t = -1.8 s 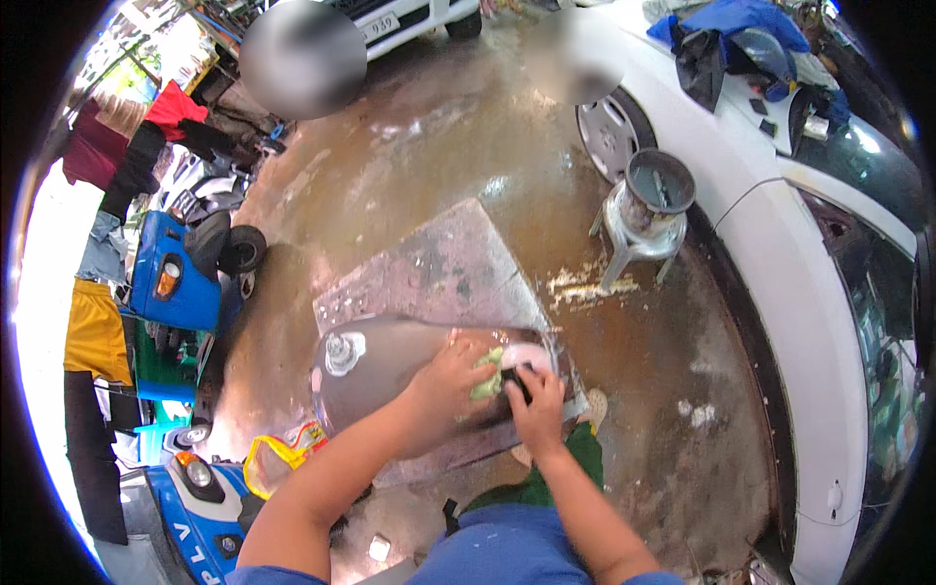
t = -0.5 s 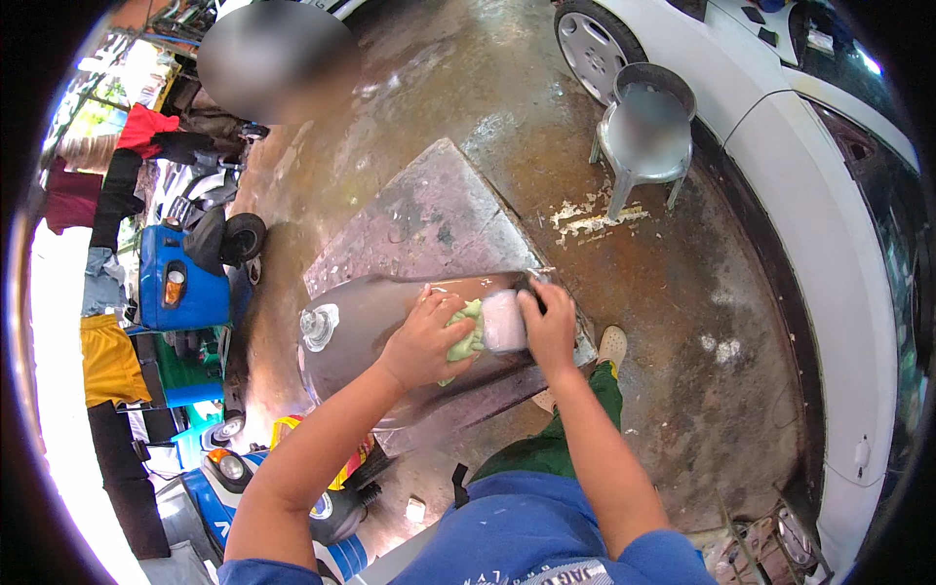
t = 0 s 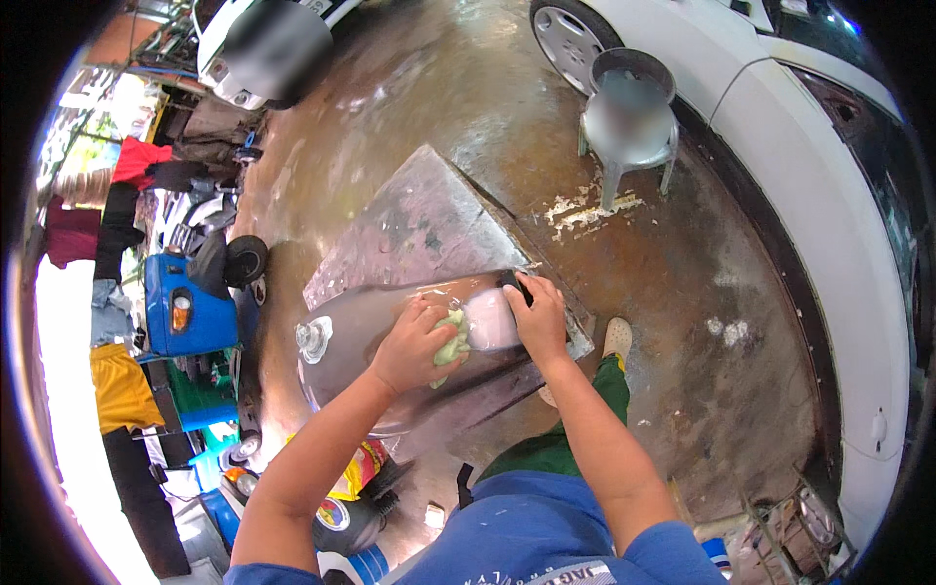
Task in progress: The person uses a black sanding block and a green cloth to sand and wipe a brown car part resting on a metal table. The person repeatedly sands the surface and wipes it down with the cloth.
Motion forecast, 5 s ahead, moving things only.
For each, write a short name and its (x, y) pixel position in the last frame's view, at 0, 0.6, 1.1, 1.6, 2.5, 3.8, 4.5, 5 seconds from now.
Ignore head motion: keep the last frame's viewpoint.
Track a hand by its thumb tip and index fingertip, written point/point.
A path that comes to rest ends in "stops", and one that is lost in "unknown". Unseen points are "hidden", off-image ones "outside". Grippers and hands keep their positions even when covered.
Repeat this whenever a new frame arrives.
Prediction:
black sanding block with sandpaper: (518, 288) (515, 290) (522, 324) (501, 338) (495, 293) (493, 314) (511, 295) (512, 288)
green cloth: (450, 338) (449, 337) (446, 337) (448, 336) (420, 324) (432, 325) stops
left hand: (460, 359)/(454, 331) (459, 358)/(452, 330) (455, 359)/(449, 327) (455, 356)/(451, 328) (438, 346)/(422, 298) (437, 345)/(431, 312) stops
right hand: (507, 294)/(521, 277) (510, 307)/(522, 289) (518, 328)/(527, 310) (489, 349)/(498, 323) (491, 303)/(502, 280) (489, 308)/(498, 290) (502, 303)/(512, 287) (504, 298)/(513, 281)

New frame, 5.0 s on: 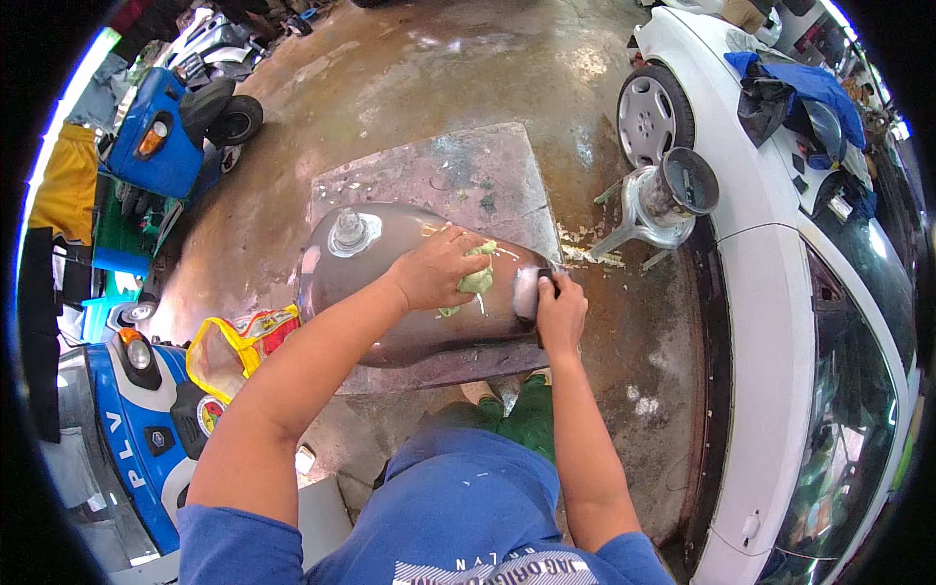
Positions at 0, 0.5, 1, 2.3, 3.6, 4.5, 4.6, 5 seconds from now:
black sanding block with sandpaper: (547, 282) (517, 313) (522, 308) (541, 287) (540, 293) (533, 322) (533, 345) (603, 400)
green cloth: (477, 273) (471, 278) (496, 287) (497, 281) (492, 280) (488, 279) (489, 276) (510, 297)
left hand: (466, 295)/(487, 264) (462, 296)/(485, 264) (488, 304)/(507, 274) (482, 299)/(502, 270) (477, 299)/(498, 269) (472, 293)/(489, 266) (474, 291)/(491, 265) (493, 306)/(517, 283)
right hand: (539, 286)/(548, 277) (514, 312)/(524, 298) (514, 314)/(524, 297) (532, 295)/(538, 286) (537, 303)/(542, 296) (532, 321)/(537, 311) (529, 344)/(533, 333) (603, 401)/(607, 389)

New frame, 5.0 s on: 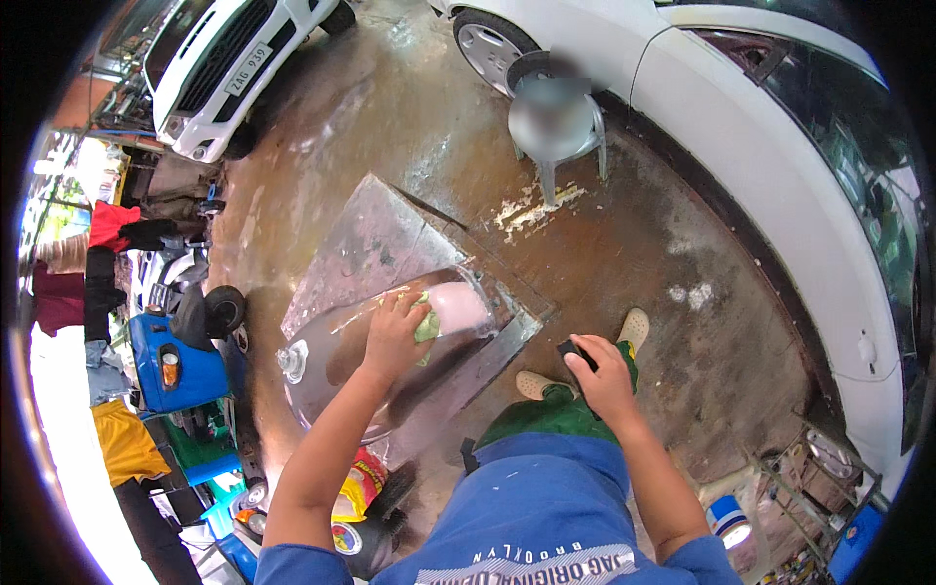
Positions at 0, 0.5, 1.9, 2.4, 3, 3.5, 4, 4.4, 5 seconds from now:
black sanding block with sandpaper: (576, 354) (722, 309) (623, 84) (553, 69) (555, 114) (515, 68) (490, 80) (470, 103) (494, 73)
green cloth: (427, 325) (509, 325) (554, 117) (554, 98) (547, 82) stops
left hand: (429, 337)/(430, 307) (498, 363)/(496, 331) (592, 143)/(595, 144) (572, 134)/(573, 135) (550, 182)/(539, 182) (532, 90)/(486, 75) (494, 116)/(459, 98) (474, 124)/(470, 124) (497, 87)/(494, 88)
right hand: (573, 358)/(577, 340) (718, 303)/(719, 283) (619, 76)/(616, 79) (550, 73)/(559, 73) (561, 118)/(556, 118) (509, 59)/(509, 70) (458, 71)/(474, 100) (498, 72)/(462, 68) (519, 75)/(472, 59)

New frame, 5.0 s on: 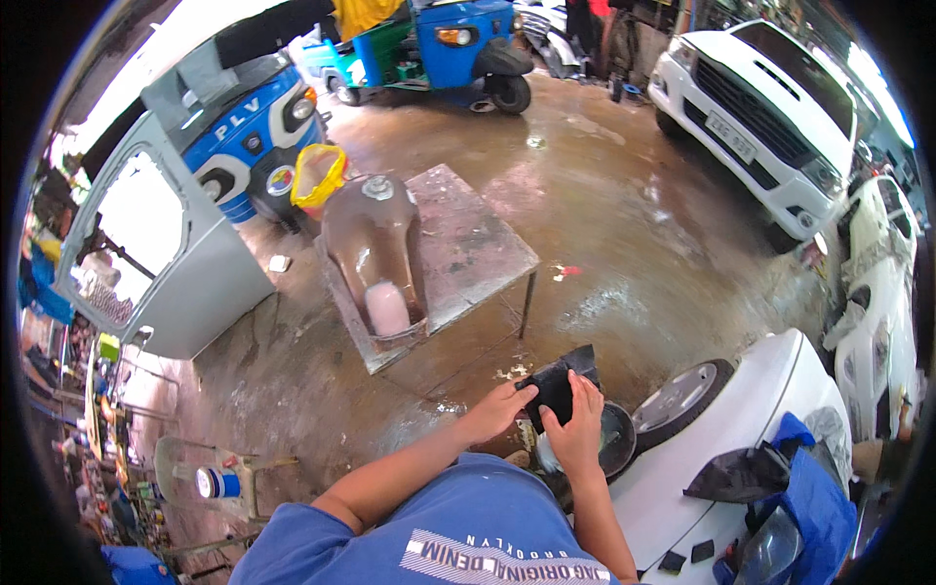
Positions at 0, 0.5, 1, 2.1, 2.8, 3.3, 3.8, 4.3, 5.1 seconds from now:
black sanding block with sandpaper: (554, 390) (545, 378) (479, 301) (475, 210) (605, 437) (515, 390) (411, 329) (386, 342) (408, 285)
left hand: (535, 389)/(547, 387) (526, 371)/(533, 368) (478, 303)/(486, 304) (445, 219)/(440, 220) (588, 445)/(588, 452) (601, 418)/(608, 425) (411, 323)/(409, 338) (381, 336)/(384, 351) (404, 292)/(416, 293)
right hand: (544, 412)/(571, 374) (567, 361)/(574, 342) (480, 323)/(482, 275) (465, 194)/(460, 229) (348, 256)/(329, 251) (353, 266)/(331, 259) (361, 276)/(334, 272) (366, 281)/(337, 276) (421, 269)/(398, 277)

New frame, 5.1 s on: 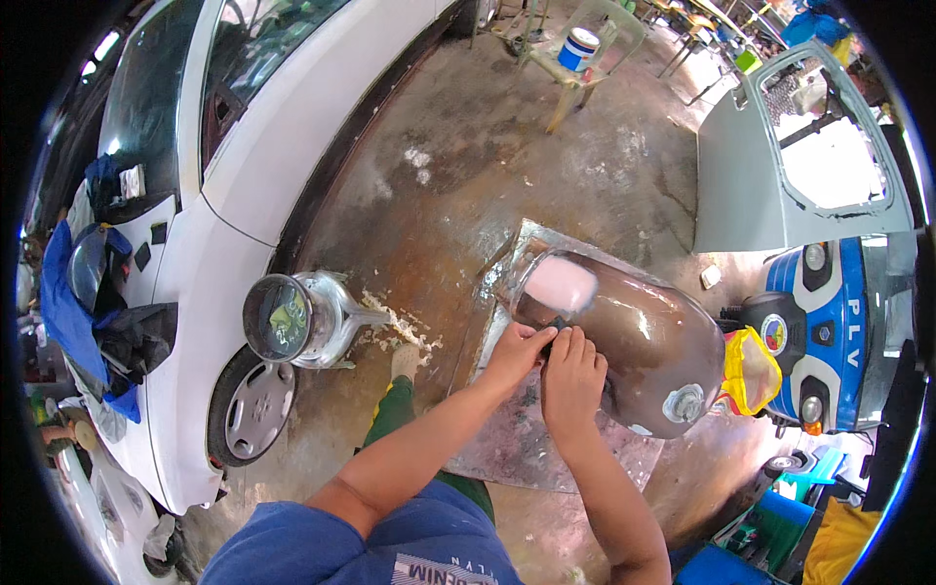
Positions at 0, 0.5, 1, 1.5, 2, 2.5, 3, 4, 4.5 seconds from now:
black sanding block with sandpaper: (556, 333) (581, 500) (594, 489) (525, 431) (519, 406) (536, 404) (514, 404) (503, 389) (516, 398)
brown fuel tank: (626, 339) (616, 326) (599, 365) (599, 377) (564, 406) stops
left hand: (553, 323)/(544, 336) (508, 260)/(504, 263) (477, 380)/(474, 380) (485, 402)/(472, 391) (480, 401)/(471, 398) (477, 381)/(466, 382) stops
right hand: (555, 361)/(571, 329) (579, 501)/(590, 484) (584, 499)/(605, 475) (526, 455)/(519, 431) (535, 424)/(515, 408) (552, 419)/(530, 408) (536, 419)/(517, 410) (517, 400)/(501, 390) (529, 413)/(516, 401)

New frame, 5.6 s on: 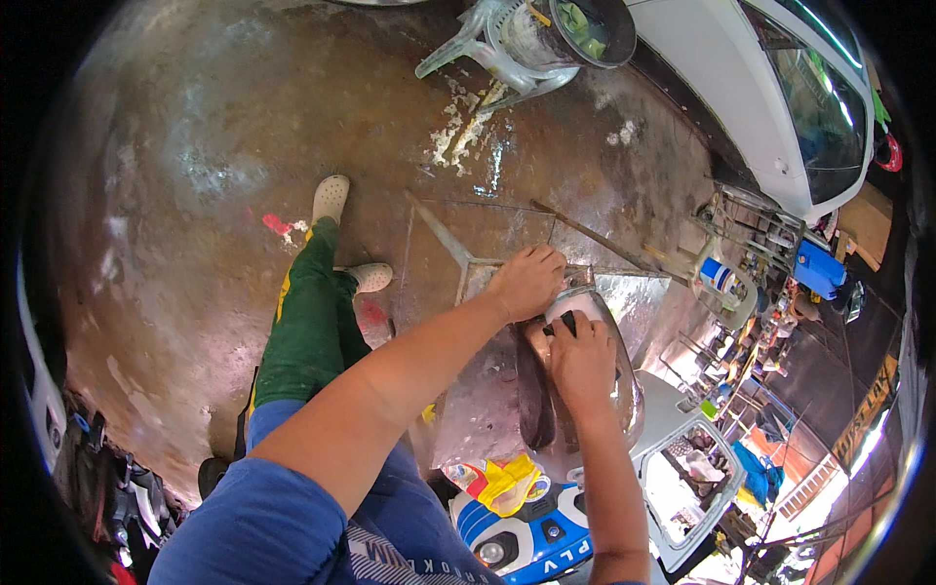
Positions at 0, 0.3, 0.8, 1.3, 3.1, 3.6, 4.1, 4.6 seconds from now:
black sanding block with sandpaper: (565, 325) (561, 317) (578, 316) (576, 343) (572, 301) (578, 344) (584, 355) (586, 315)
right hand: (565, 334)/(566, 317) (563, 328)/(565, 313) (574, 339)/(579, 323) (565, 356)/(570, 337) (566, 323)/(570, 307) (566, 357)/(573, 339) (572, 369)/(581, 351) (575, 332)/(584, 312)

